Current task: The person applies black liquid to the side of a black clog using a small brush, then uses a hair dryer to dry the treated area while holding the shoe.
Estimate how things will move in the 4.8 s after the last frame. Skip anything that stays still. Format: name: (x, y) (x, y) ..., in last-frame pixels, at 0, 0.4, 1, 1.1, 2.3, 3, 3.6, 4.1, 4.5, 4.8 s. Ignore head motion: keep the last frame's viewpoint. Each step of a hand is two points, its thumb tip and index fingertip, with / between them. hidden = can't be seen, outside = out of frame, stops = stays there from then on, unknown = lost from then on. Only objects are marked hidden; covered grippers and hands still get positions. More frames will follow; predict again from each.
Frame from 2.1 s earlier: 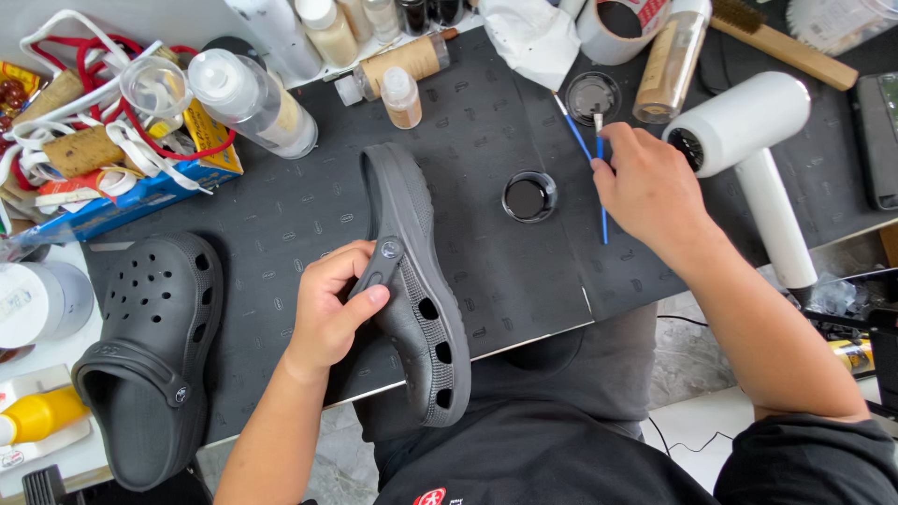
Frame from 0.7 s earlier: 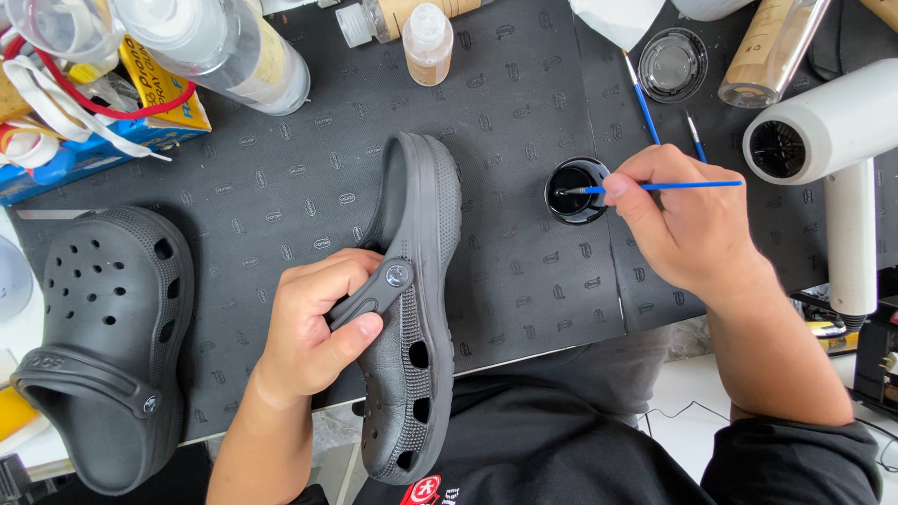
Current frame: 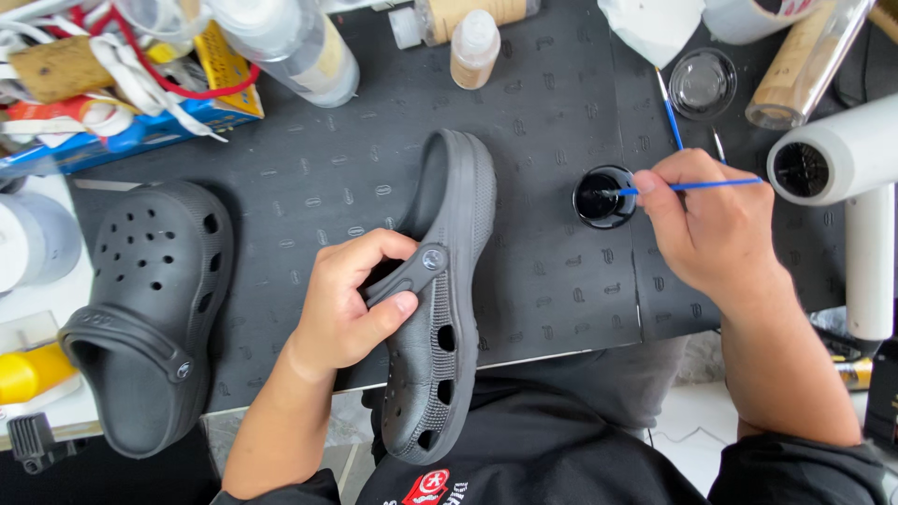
black clog: (442, 289) (441, 310) (434, 298) (433, 302) (430, 287) (435, 278) stops
blue-handled flat paintbrush: (681, 187) (673, 203) (701, 195) (689, 196) (670, 329) (606, 379) (603, 393) (580, 404) (594, 399) (597, 363)
left hand: (411, 299)/(417, 265) (412, 309)/(421, 272) (405, 298)/(411, 283) (405, 309)/(398, 296) (405, 292)/(414, 277) (413, 286)/(410, 274) (413, 286)/(416, 268) (414, 285)/(418, 268) (413, 285)/(413, 273) (412, 284)/(408, 276)
right hand: (644, 174)/(655, 188) (644, 193)/(655, 205) (661, 180)/(669, 200) (661, 183)/(669, 199) (727, 333)/(701, 315) (616, 383)/(594, 367) (605, 393)/(588, 384) (577, 402)/(563, 394) (592, 397)/(577, 384) (597, 366)/(586, 351)

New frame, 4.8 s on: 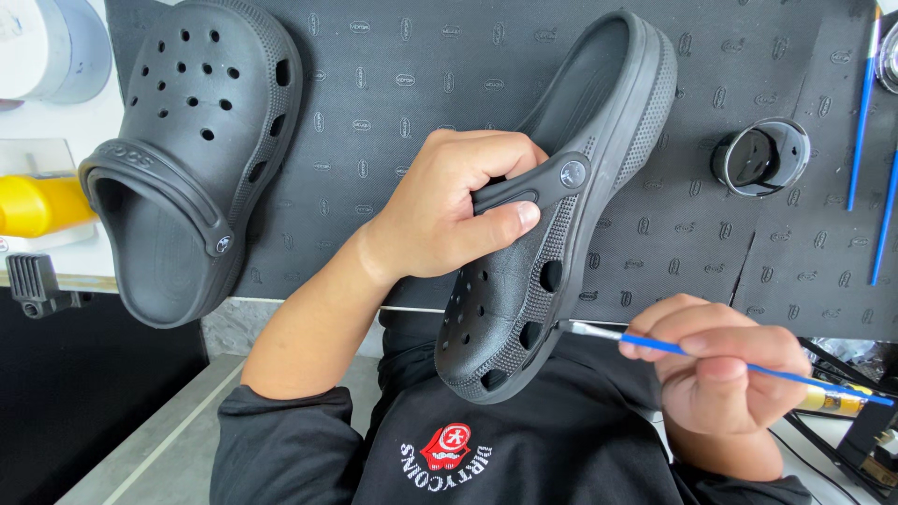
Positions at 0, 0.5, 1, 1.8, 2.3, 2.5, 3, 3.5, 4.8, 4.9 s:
blue-handled flat paintbrush: (724, 361) (733, 347) (729, 375) (740, 355) (737, 386) (736, 374) (736, 353) (736, 338) (754, 282) (757, 283)
right hand: (732, 367)/(705, 341) (744, 356)/(710, 332) (735, 379)/(697, 347) (753, 367)/(730, 327) (774, 415)/(744, 360) (764, 390)/(717, 358) (764, 362)/(732, 342) (771, 337)/(741, 324) (781, 269)/(728, 268) (795, 273)/(742, 268)

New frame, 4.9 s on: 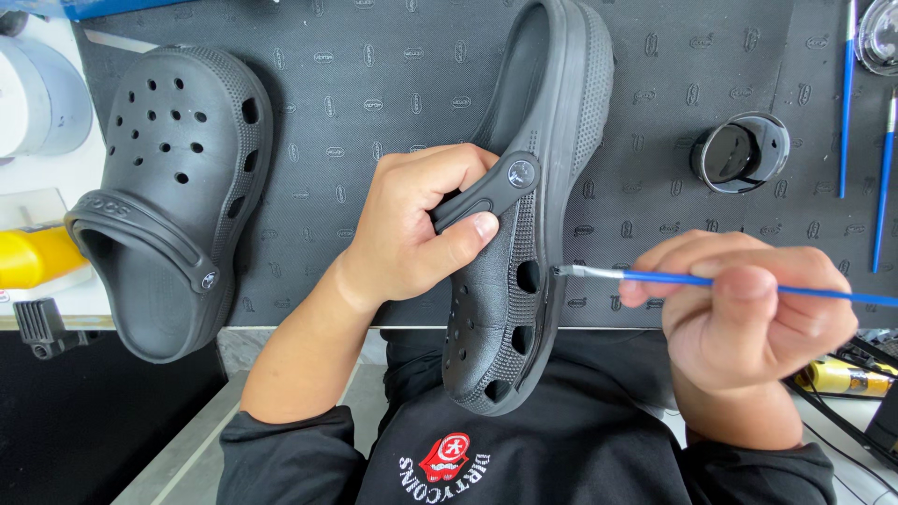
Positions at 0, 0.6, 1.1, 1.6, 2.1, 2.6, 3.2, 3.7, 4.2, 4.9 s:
black clog: (525, 210) (526, 211) (526, 211) (527, 211) (527, 209) (527, 208) (526, 209) (524, 207) (506, 178) (507, 172)
blue-handled flat paintbrush: (730, 283) (739, 330) (724, 381) (698, 394) (659, 435) (633, 476) (632, 499) (651, 504) (725, 452) (702, 449)
left hand: (491, 222)/(474, 208) (491, 223)/(474, 209) (495, 224)/(475, 208) (492, 222)/(475, 209) (492, 219)/(477, 203) (497, 219)/(481, 202) (498, 215)/(485, 202) (492, 214)/(478, 196) (470, 173)/(460, 167) (472, 172)/(447, 175)
right hand: (762, 273)/(717, 268) (755, 325)/(738, 303) (697, 371)/(709, 331) (658, 390)/(686, 351) (648, 480)/(668, 409) (605, 457)/(643, 450) (601, 474)/(640, 470) outside/(661, 476) (701, 463)/(732, 403) (698, 497)/(708, 421)

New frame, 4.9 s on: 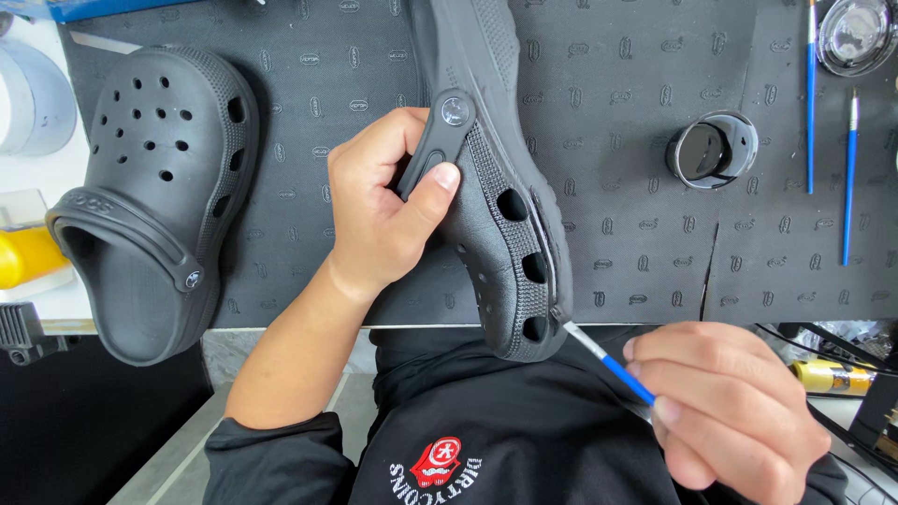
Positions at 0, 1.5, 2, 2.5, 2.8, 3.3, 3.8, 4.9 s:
black clog: (487, 166) (490, 163) (490, 166) (490, 167) (490, 165) (489, 166) (490, 167) (505, 186)
blue-handled flat paintbrush: (681, 421) (728, 361) (733, 368) (740, 322) (742, 257) (752, 195) (736, 122) (731, 141)
left hand: (453, 165)/(430, 171) (459, 168)/(439, 166) (460, 167)/(435, 166) (458, 169)/(434, 168) (458, 166)/(433, 168) (455, 168)/(434, 169) (460, 167)/(438, 168) (474, 202)/(452, 195)
right hand: (679, 466)/(686, 395) (764, 385)/(742, 323) (766, 387)/(735, 326) (762, 304)/(721, 296) (761, 231)/(712, 245) (743, 168)/(699, 190) (696, 113)/(671, 162) (738, 114)/(690, 151)

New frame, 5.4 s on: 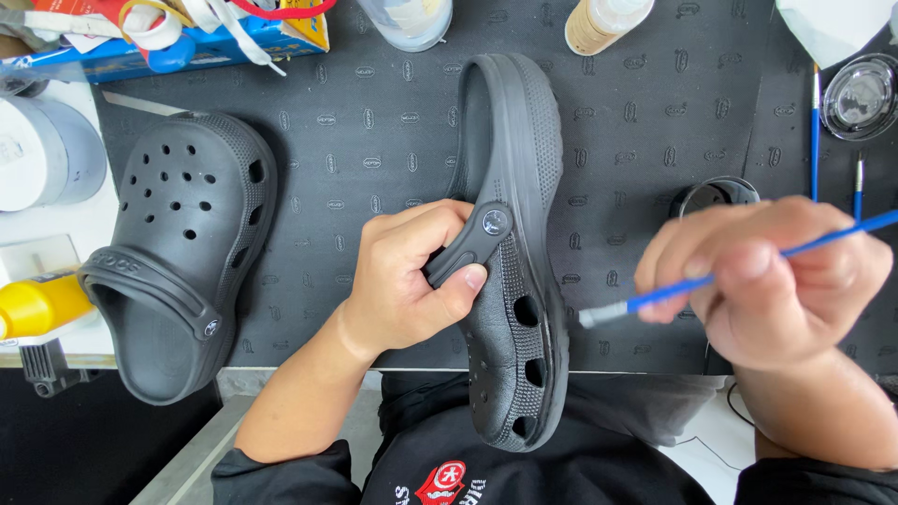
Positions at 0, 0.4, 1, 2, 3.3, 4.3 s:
blue-handled flat paintbrush: (737, 271) (725, 262) (720, 247) (741, 217) (732, 319) (745, 206)
right hand: (745, 245)/(717, 255) (714, 243)/(680, 259) (739, 222)/(701, 238) (709, 201)/(681, 224) (671, 295)/(668, 262) (695, 196)/(668, 207)

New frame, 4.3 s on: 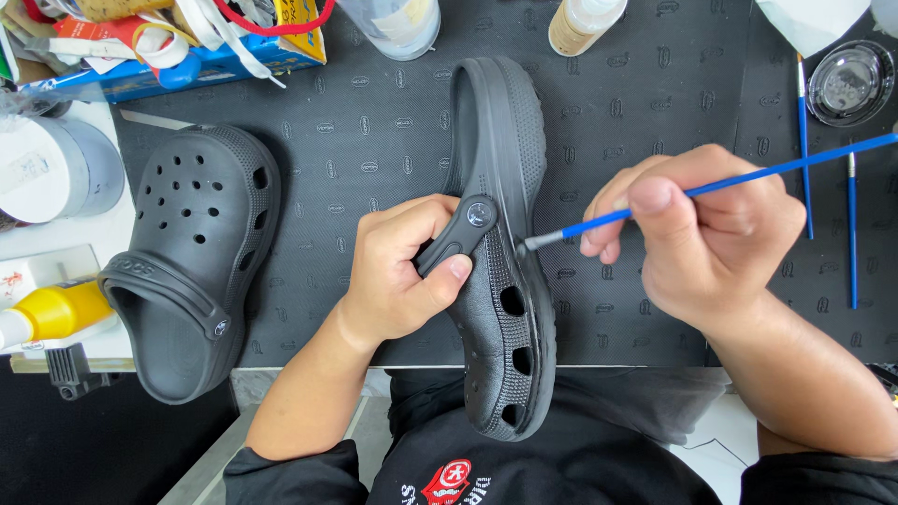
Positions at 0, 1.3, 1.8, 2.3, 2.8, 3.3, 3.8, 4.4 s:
black clog: (495, 250) (490, 252) (510, 275) (509, 270) (508, 272) (514, 278) stops
blue-handled flat paintbrush: (709, 189) (727, 257) (857, 223) (827, 217) (863, 207) (721, 265) (706, 255) (710, 302)
left hand: (466, 258)/(451, 252) (461, 263)/(442, 258) (472, 305)/(464, 277) (480, 280)/(459, 268) (479, 277)/(464, 264) (477, 293)/(489, 265) (480, 297)/(486, 268) (478, 302)/(485, 268)
right hand: (659, 182)/(639, 196) (764, 227)/(730, 236) (888, 227)/(839, 251) (774, 177)/(778, 205) outside/(867, 211) (686, 257)/(655, 284) (684, 242)/(661, 261) (678, 311)/(670, 267)

